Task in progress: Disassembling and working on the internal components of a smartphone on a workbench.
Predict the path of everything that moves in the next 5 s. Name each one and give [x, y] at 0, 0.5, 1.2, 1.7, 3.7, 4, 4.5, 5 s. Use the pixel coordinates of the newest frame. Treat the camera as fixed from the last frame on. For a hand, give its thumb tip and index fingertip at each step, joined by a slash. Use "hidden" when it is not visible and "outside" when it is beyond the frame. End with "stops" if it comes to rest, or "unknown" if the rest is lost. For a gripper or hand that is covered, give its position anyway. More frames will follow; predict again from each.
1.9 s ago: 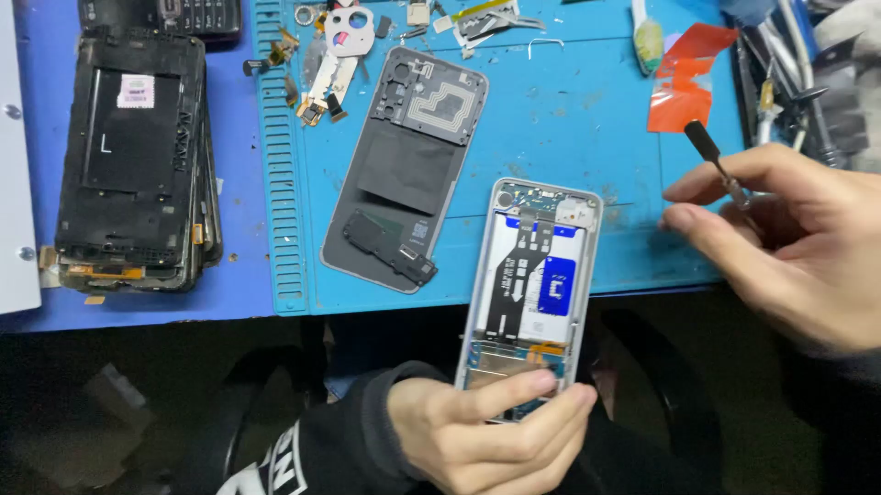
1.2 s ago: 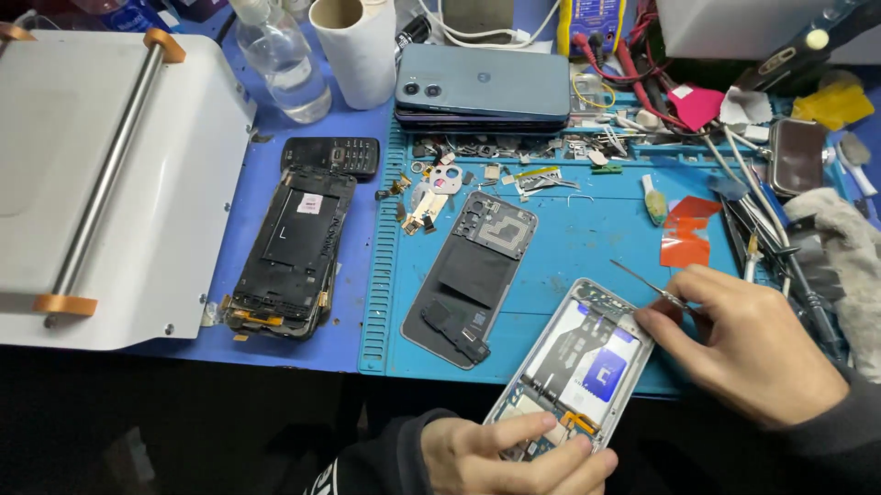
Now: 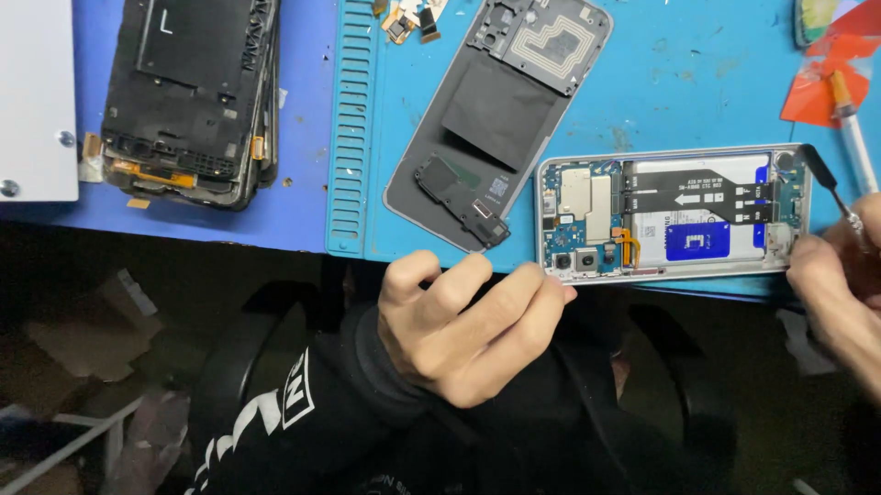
metal pry spatula: [851, 217] [852, 253] outside outside outside stops
left hand: [552, 288]/[549, 284] [574, 266]/[550, 247] [556, 276]/[548, 258] [552, 283]/[537, 244] [541, 269]/[554, 257] [535, 274]/[551, 261] [545, 273]/[558, 270] [544, 272]/[555, 271]
right hand: [801, 246]/[824, 273] [810, 274]/[821, 291] [868, 266]/[835, 245] outside unknown

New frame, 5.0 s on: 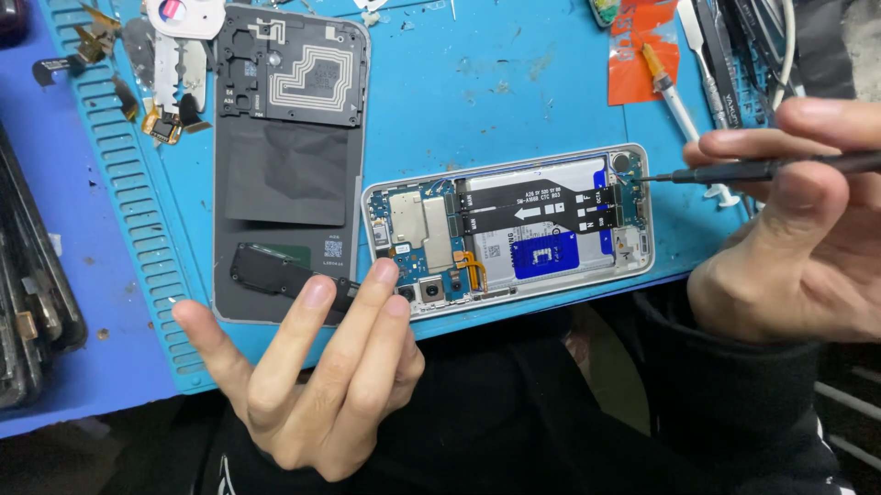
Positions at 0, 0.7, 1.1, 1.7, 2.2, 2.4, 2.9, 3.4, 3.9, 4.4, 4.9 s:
opened smartphone with exposed battery: [508, 228] [508, 228] [508, 228] [521, 214] [509, 212] stops
black precision screwdriver: [771, 169] [717, 157] [723, 154] [761, 153] [736, 163] [752, 167] [758, 156] [758, 152] [781, 131] [794, 124] [783, 134]
left hand: [389, 305]/[399, 301] [373, 326]/[382, 313] [370, 321]/[389, 304] [481, 317]/[441, 269] [489, 335]/[442, 281] [487, 333]/[448, 289] [486, 339]/[450, 282] [480, 312]/[438, 262] [484, 290]/[442, 242] [487, 278]/[444, 235] [484, 278]/[444, 231]
right hand: [806, 174]/[800, 130] [761, 162]/[723, 168] [739, 167]/[701, 163] [764, 174]/[759, 149] [720, 166]/[814, 140] [710, 167]/[837, 146] [719, 161]/[845, 121] [723, 174]/[838, 144] [735, 153]/[854, 108] [708, 38]/outside [730, 139]/outside

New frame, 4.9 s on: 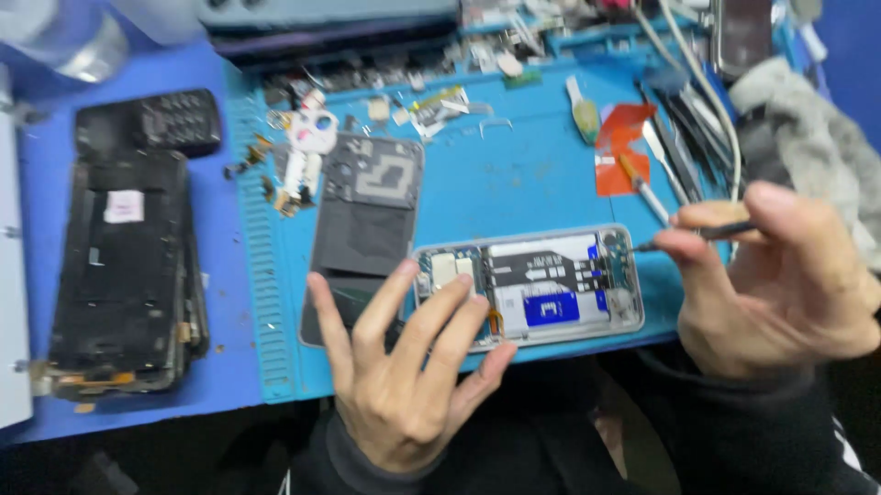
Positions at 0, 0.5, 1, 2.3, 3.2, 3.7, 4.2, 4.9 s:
black precision screwdriver: [716, 231] [688, 231] [696, 228] [734, 203] [726, 212] hidden hidden [733, 231]
left hand: [507, 335]/[477, 298] [506, 354]/[476, 311] [508, 353]/[480, 314] [513, 333]/[484, 302] stops
right hand: [684, 234]/[766, 198] [702, 234]/[752, 192] [718, 229]/[763, 174] [790, 205]/[801, 163] [789, 245]/[797, 185] unknown

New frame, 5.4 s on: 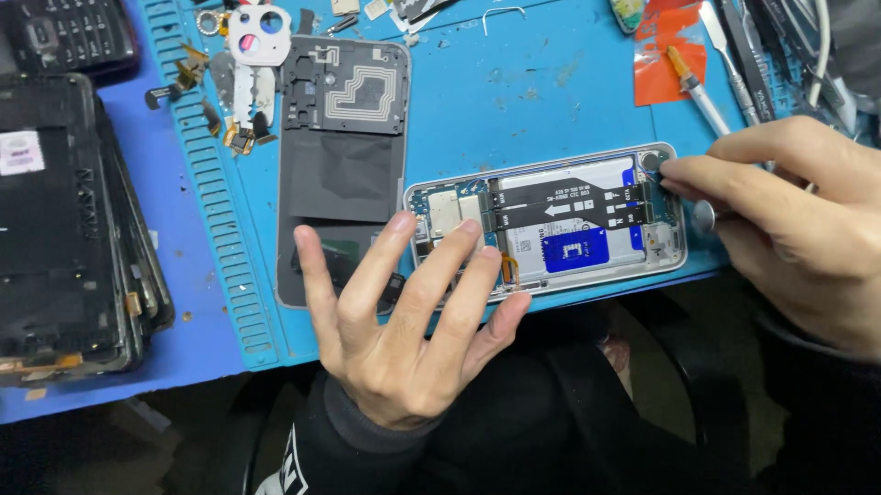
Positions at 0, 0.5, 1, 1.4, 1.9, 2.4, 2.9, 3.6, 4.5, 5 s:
black precision screwdriver: [723, 217] [699, 220] [703, 203] [702, 202] [742, 203] [723, 199] [704, 195] hidden [516, 170] [436, 170]
black board cover with antenna coil and flap: [346, 132] [346, 132] [346, 132] [346, 132] [346, 132] [346, 132] [346, 132] [346, 132] [346, 132] [331, 57]
left hand: [523, 289]/[487, 255] [460, 339]/[431, 390] [441, 344]/[411, 414] [435, 336]/[421, 400] [453, 326]/[428, 392] [455, 328]/[435, 392] [437, 327]/[430, 404] [400, 398]/[398, 419] [366, 316]/[181, 231] [420, 324]/[163, 121]
right hand: [711, 200]/[670, 163] [692, 208]/[665, 167] [679, 173]/[669, 153] [674, 183]/[666, 152] [744, 191]/[681, 152] [751, 186]/[674, 141] [718, 168]/[685, 139] [355, 237]/[339, 206] [532, 159]/[453, 129] [375, 182]/[339, 165]

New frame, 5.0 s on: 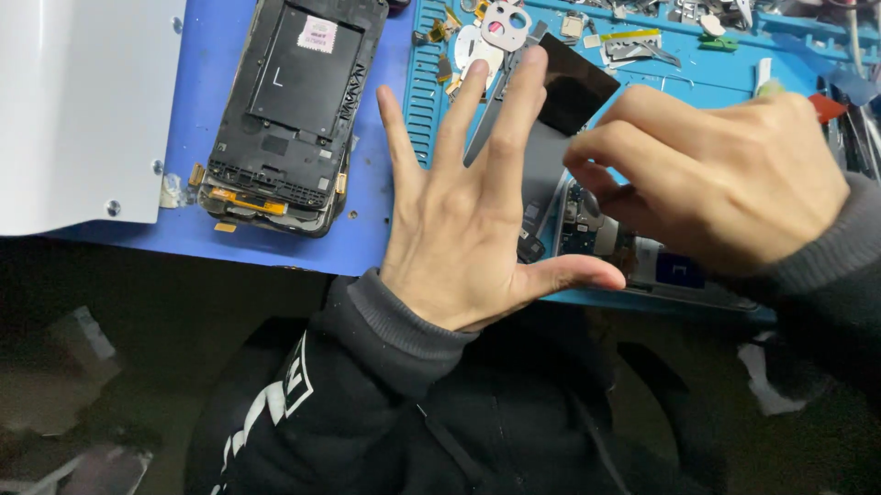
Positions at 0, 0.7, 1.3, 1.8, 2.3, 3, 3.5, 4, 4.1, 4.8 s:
opened smartphone with exposed battery: [658, 264] [658, 264] [658, 264] [658, 264] [664, 262] [647, 246] stops
black precision screwdriver: [657, 184] [578, 157] [746, 208] [870, 246] [871, 245] [872, 227] stops
black board cover with antenna coil and flap: [567, 85] [552, 68] [562, 127] stops
left hand: [617, 289]/[519, 76] [623, 267]/[496, 60] [588, 255]/[555, 169] [738, 323]/[752, 264] [747, 319]/[716, 238] [623, 297]/[602, 280] [636, 286]/[641, 232] [654, 346]/[682, 238] [650, 348]/[679, 242] [652, 341]/[680, 274]
right hand: [599, 178]/[593, 155] [561, 160]/[540, 125] outside [869, 257]/outside [868, 276]/outside [813, 300]/[762, 259] [754, 266]/[759, 244] [679, 247]/[702, 230] [694, 240]/[714, 227] [689, 253]/[713, 240]

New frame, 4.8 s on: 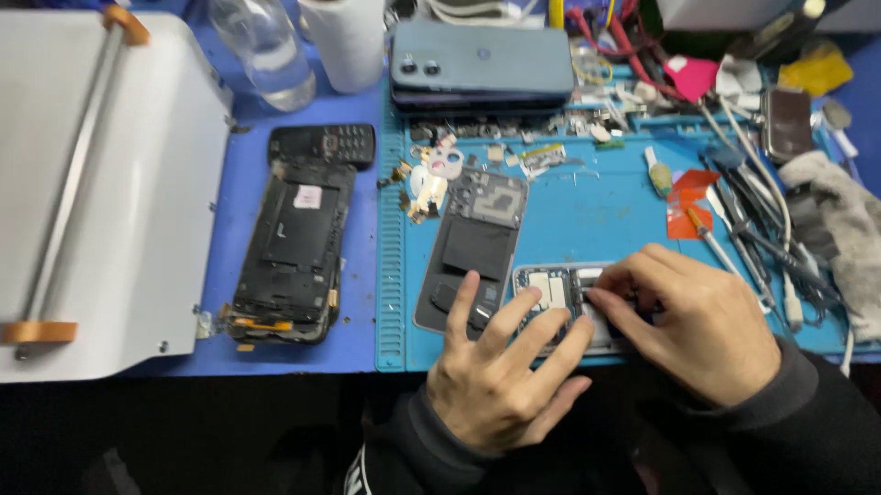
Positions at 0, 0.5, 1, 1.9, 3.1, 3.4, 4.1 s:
left hand: [582, 386]/[581, 325] [552, 353]/[560, 331] [547, 348]/[550, 310] [538, 359]/[556, 342] [566, 391]/[571, 344] [566, 398]/[568, 360] [541, 378]/[559, 371]
right hand: [596, 305]/[610, 291] [577, 301]/[589, 289] [580, 280]/[594, 271] [569, 307]/[587, 291] [571, 306]/[584, 252] [565, 305]/[576, 251] [575, 305]/[543, 249]

